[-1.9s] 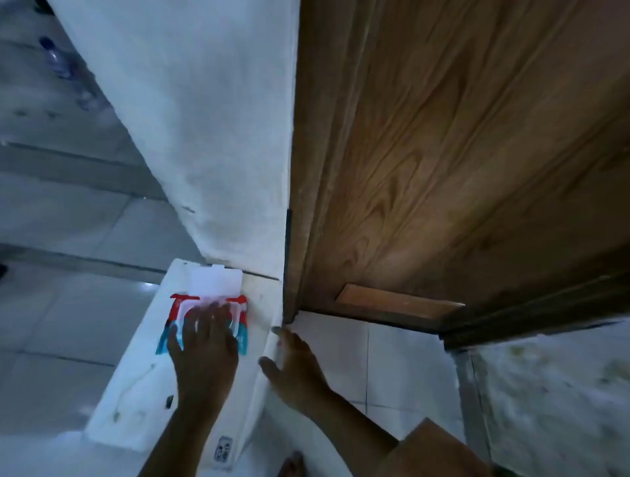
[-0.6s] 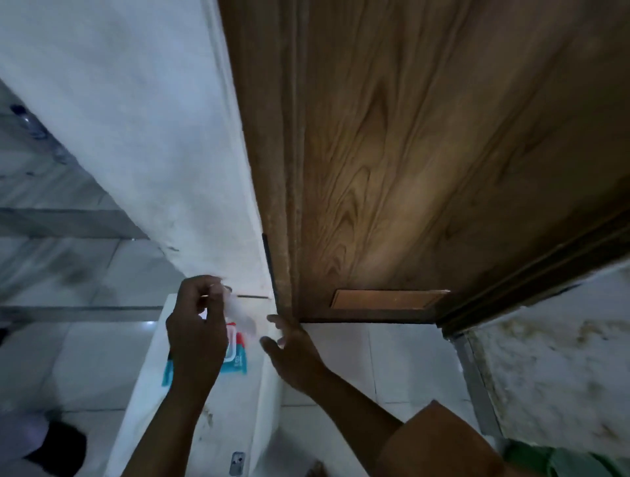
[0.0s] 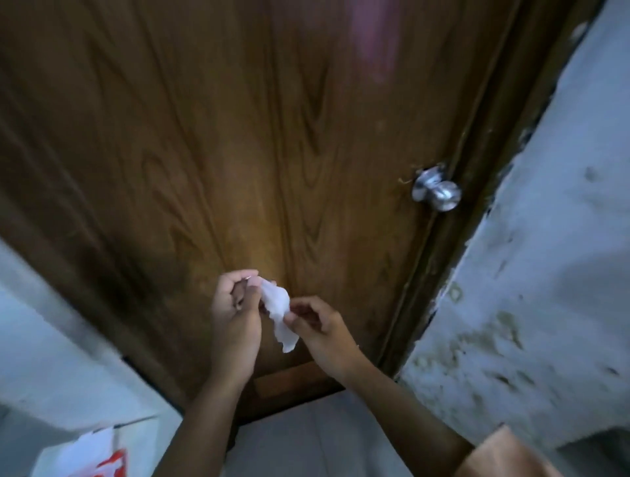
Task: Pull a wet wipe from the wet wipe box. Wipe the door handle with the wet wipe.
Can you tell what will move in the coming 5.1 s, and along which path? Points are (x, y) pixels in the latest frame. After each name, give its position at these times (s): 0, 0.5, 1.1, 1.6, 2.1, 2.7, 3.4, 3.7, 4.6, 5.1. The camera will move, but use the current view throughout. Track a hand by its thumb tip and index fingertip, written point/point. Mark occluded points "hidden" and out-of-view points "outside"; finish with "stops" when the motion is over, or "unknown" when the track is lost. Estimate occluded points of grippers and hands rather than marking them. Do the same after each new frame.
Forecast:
white wet wipe: (277, 308) (427, 251) (429, 219) (432, 198) (440, 173) (458, 171) (450, 159) (437, 163) (423, 171) (428, 172)
left hand: (253, 277)/(259, 270) (424, 247)/(415, 228) (422, 200)/(427, 201) (417, 181)/(423, 180) (422, 172)/(427, 167) (449, 174)/(452, 172) (395, 161)/(408, 135) (391, 154)/(403, 118) (393, 154)/(410, 116) (394, 155)/(411, 116)
right hand: (283, 315)/(282, 307) (431, 241)/(428, 245) (427, 218)/(424, 197) (435, 191)/(439, 189) (447, 177)/(453, 156) (460, 172)/(469, 151) (453, 153)/(447, 152) (442, 160)/(435, 161) (427, 174)/(421, 165) (430, 178)/(427, 164)

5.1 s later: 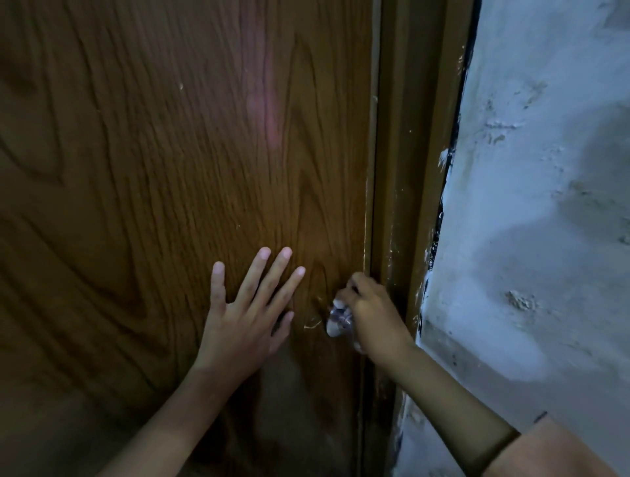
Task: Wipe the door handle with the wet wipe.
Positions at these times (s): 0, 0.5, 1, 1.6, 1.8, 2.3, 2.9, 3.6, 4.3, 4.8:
white wet wipe: (340, 304) (354, 297) (358, 299) (355, 309) (354, 311) (366, 313) (343, 312) (354, 313) (339, 311) (358, 289)
left hand: (288, 307)/(296, 259) (290, 309)/(297, 260) (290, 307)/(296, 260) (291, 308)/(297, 260) (292, 308)/(297, 260) (292, 307)/(297, 260) (292, 308)/(296, 259) (292, 307)/(296, 259) (292, 309)/(295, 261) (339, 310)/(344, 276)
right hand: (343, 312)/(336, 294) (360, 307)/(349, 295) (367, 295)/(357, 292) (369, 311)/(352, 301) (366, 315)/(347, 304) (372, 311)/(355, 303) (358, 328)/(338, 315) (371, 308)/(353, 302) (352, 324)/(337, 311) (371, 281)/(353, 277)

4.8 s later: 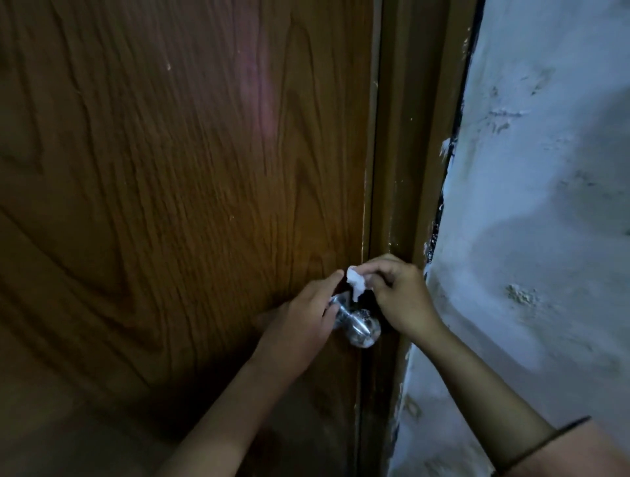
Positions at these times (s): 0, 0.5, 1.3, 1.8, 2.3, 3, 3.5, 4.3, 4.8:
white wet wipe: (355, 282) (344, 294) (352, 302) (346, 309) (351, 307) (358, 306) (336, 321) (333, 315) (333, 336)
left hand: (336, 304)/(341, 269) (330, 318)/(338, 300) (343, 308)/(345, 300) (334, 313)/(337, 306) (334, 317)/(339, 301) (338, 323)/(348, 298) (322, 327)/(331, 312) (321, 318)/(330, 303) (319, 338)/(327, 325)
right hand: (369, 274)/(350, 270) (385, 277)/(368, 268) (391, 285)/(353, 306) (391, 297)/(356, 310) (393, 298)/(362, 307) (393, 297)/(364, 304) (394, 296)/(362, 305) (393, 297)/(361, 306) (392, 308)/(365, 313)

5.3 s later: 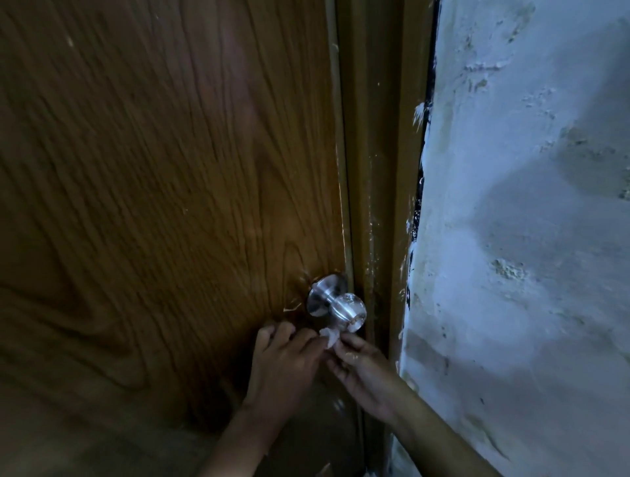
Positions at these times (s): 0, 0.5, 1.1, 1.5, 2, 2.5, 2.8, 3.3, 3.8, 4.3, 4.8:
white wet wipe: (329, 337) (346, 294) (346, 291) (347, 286) (326, 319) (350, 288) (353, 289) (344, 286) (340, 293) (345, 291) (356, 294)
left hand: (318, 354)/(320, 338) (277, 317)/(277, 300) (275, 318)/(275, 304) (272, 318)/(274, 306) (274, 320)/(274, 307) (287, 321)/(285, 304) (299, 310)/(297, 295) (301, 310)/(308, 288) (302, 306)/(314, 282) (303, 303)/(314, 274) (304, 302)/(315, 273)
right hand: (332, 344)/(322, 329) (352, 308)/(350, 287) (354, 304)/(348, 285) (363, 295)/(352, 277) (338, 323)/(333, 304) (357, 288)/(345, 285) (363, 287)/(352, 292) (345, 278)/(352, 294) (347, 290)/(335, 289) (354, 290)/(340, 285) (360, 289)/(345, 298)

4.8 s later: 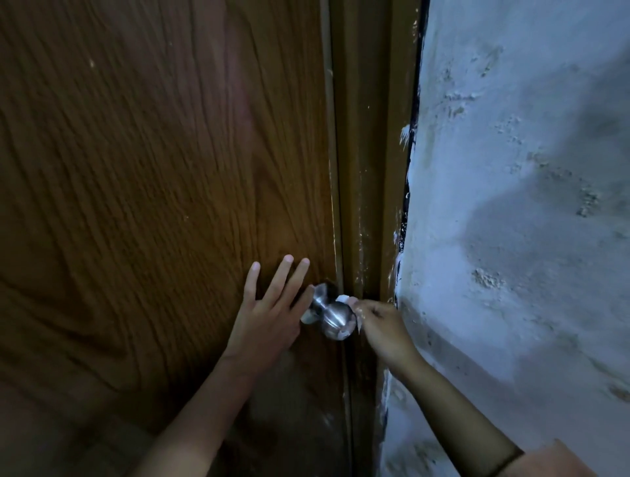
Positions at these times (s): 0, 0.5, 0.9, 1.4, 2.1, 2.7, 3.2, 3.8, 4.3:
white wet wipe: (345, 302) (332, 301) (323, 313) (338, 298) (316, 324) (319, 325) (354, 329) (350, 315) (351, 328)
right hand: (350, 297)/(335, 306) (334, 300)/(322, 295) (329, 312)/(315, 299) (347, 303)/(332, 294) (322, 319)/(308, 312) (326, 329)/(313, 316) (360, 305)/(344, 310) (358, 314)/(347, 296) (357, 326)/(358, 307)

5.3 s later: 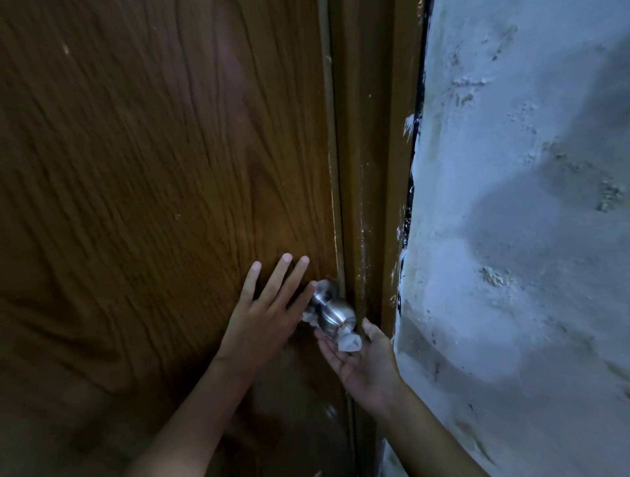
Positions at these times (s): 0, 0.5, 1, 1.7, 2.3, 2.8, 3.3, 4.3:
white wet wipe: (348, 341) (357, 323) (328, 330) (335, 310) (328, 302) (360, 337) (359, 330) (355, 327)
right hand: (357, 316)/(332, 320) (359, 321)/(349, 306) (346, 344)/(325, 323) (353, 319)/(335, 300) (333, 299)/(320, 299) (361, 321)/(347, 310) (360, 320)/(352, 314) (355, 335)/(349, 327)

